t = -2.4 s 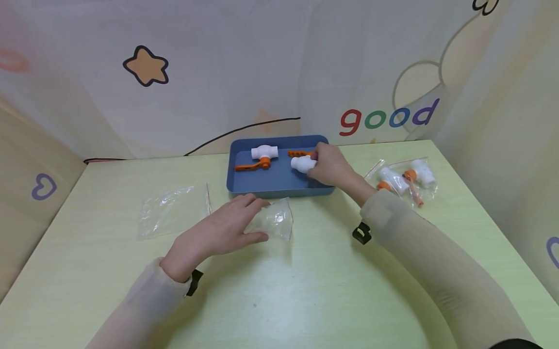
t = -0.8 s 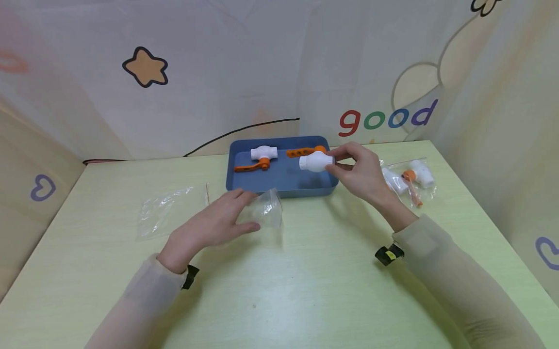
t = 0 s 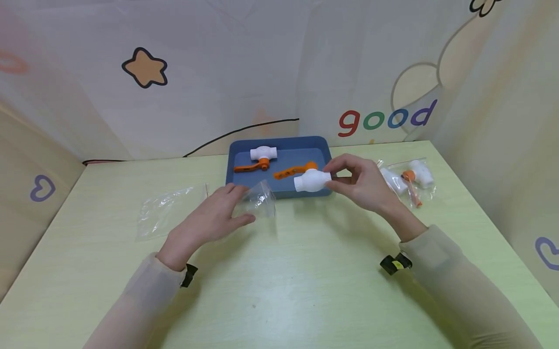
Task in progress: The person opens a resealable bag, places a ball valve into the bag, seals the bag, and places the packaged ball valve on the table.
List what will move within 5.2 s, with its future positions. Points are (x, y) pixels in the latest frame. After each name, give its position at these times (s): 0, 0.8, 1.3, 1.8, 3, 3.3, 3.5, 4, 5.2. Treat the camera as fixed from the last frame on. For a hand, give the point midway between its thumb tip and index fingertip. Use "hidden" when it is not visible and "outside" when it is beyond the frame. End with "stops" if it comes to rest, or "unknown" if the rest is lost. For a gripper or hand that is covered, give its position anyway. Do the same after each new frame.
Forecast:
white ball valve with orange handle: (311, 178) (298, 193) (294, 198) (290, 202) (282, 207) (280, 208) (278, 209) (276, 210) (273, 202)
clear resealable bag: (257, 203) (263, 204) (264, 208) (265, 210) (264, 212) (265, 212) (266, 213) (266, 214) (264, 209)
left hand: (257, 202) (262, 204) (265, 207) (269, 210) (274, 210) (276, 210) (278, 210) (278, 210) (275, 204)
right hand: (325, 179) (314, 191) (310, 196) (306, 200) (301, 207) (299, 207) (296, 208) (294, 208) (293, 204)

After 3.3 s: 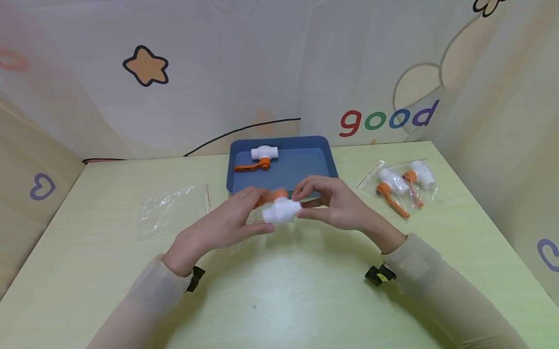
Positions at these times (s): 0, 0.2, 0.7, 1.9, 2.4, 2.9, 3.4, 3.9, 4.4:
white ball valve with orange handle: (281, 208) (279, 209) (277, 210) (274, 202) (275, 199) (275, 199) (278, 199) (280, 201) (285, 201)
clear resealable bag: (266, 212) (266, 213) (266, 214) (265, 209) (266, 207) (268, 206) (271, 208) (274, 207) (282, 205)
left hand: (277, 210) (279, 210) (279, 210) (276, 204) (277, 201) (278, 200) (273, 188) (274, 187) (279, 188)
right hand: (300, 207) (297, 208) (295, 208) (294, 204) (293, 201) (294, 201) (297, 196) (298, 192) (298, 181)

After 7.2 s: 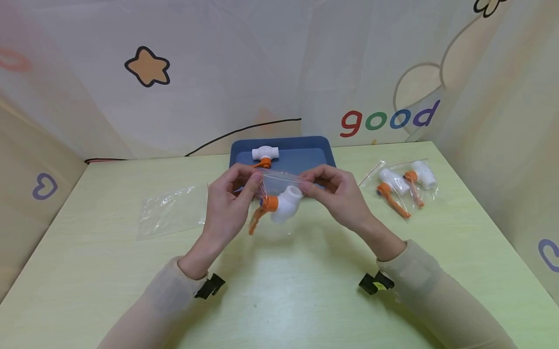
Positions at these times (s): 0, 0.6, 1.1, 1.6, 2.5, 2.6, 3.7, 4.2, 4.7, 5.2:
white ball valve with orange handle: (281, 204) (286, 203) (286, 204) (287, 204) (290, 206) (290, 206) (292, 213) stops
clear resealable bag: (279, 204) (282, 203) (282, 204) (284, 204) (286, 206) (286, 206) (290, 212) stops
left hand: (266, 177) (269, 178) (270, 179) (271, 179) (278, 185) (278, 185) (284, 191) (285, 191) stops
right hand: (305, 184) (308, 182) (306, 182) (303, 184) (303, 184) (302, 185) (300, 189) (297, 190) (295, 193) (293, 194)

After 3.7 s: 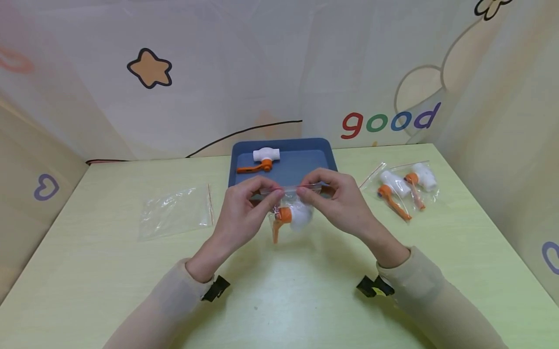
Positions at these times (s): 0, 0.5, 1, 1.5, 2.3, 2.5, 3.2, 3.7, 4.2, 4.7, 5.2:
white ball valve with orange handle: (293, 214) (293, 214) (291, 216) (292, 218) (291, 203) (291, 200) (293, 194) (297, 195) (307, 199) (325, 203) (347, 206)
clear resealable bag: (291, 213) (290, 213) (289, 215) (290, 216) (291, 203) (292, 200) (290, 191) (293, 191) (302, 195) (317, 202) (338, 206)
left hand: (285, 193) (286, 193) (289, 194) (290, 195) (281, 186) (277, 184) (273, 183) (280, 189) (285, 197) (282, 209) (281, 223)
right hand: (301, 191) (298, 192) (296, 194) (294, 195) (308, 179) (306, 181) (292, 198) (298, 197) (307, 199) (325, 205) (345, 208)

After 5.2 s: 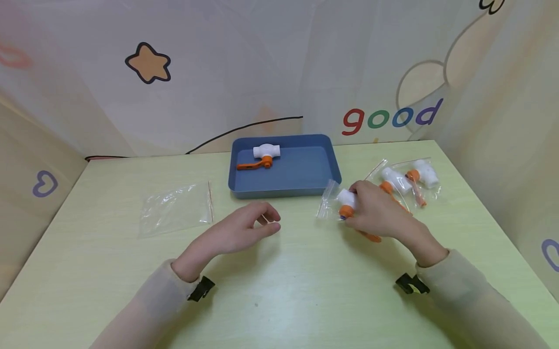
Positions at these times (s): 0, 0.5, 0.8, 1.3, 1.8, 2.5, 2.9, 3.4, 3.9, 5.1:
white ball valve with orange handle: (348, 204) (367, 201) (373, 203) (374, 197) (373, 189) (370, 177) stops
clear resealable bag: (339, 204) (359, 202) (365, 203) (367, 199) (366, 190) (364, 178) (364, 176) (364, 175) (369, 176) (369, 176)
bagged white and orange ball valve: (395, 183) (395, 183) (395, 183) (391, 176) (394, 173) hidden hidden hidden hidden (402, 174)
left hand: (282, 220) (272, 220) (269, 220) (269, 221) (268, 222) (266, 223) (266, 223) (264, 221) (255, 216) (218, 201)
right hand: (346, 205) (364, 204) (370, 204) (370, 197) (367, 189) (366, 177) (366, 173) (368, 172) (366, 173) (350, 182)

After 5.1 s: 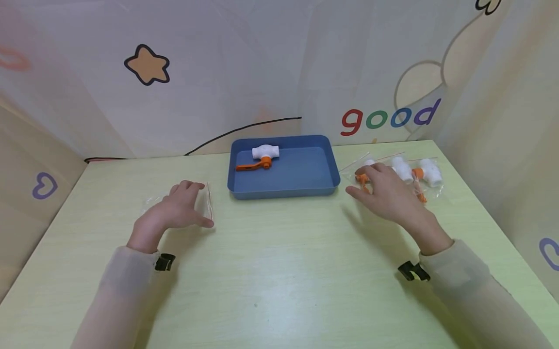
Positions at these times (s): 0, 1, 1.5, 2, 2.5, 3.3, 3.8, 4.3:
clear resealable bag: (178, 208) (187, 206) (193, 205) (199, 205) (206, 210) (240, 215) (263, 220) (276, 223)
left hand: (217, 202) (211, 200) (210, 201) (216, 200) (221, 202) (252, 209) (273, 216) (285, 220)
right hand: (349, 182) (339, 201) (338, 202) (336, 204) (333, 205) (316, 208) (302, 215) (294, 214)

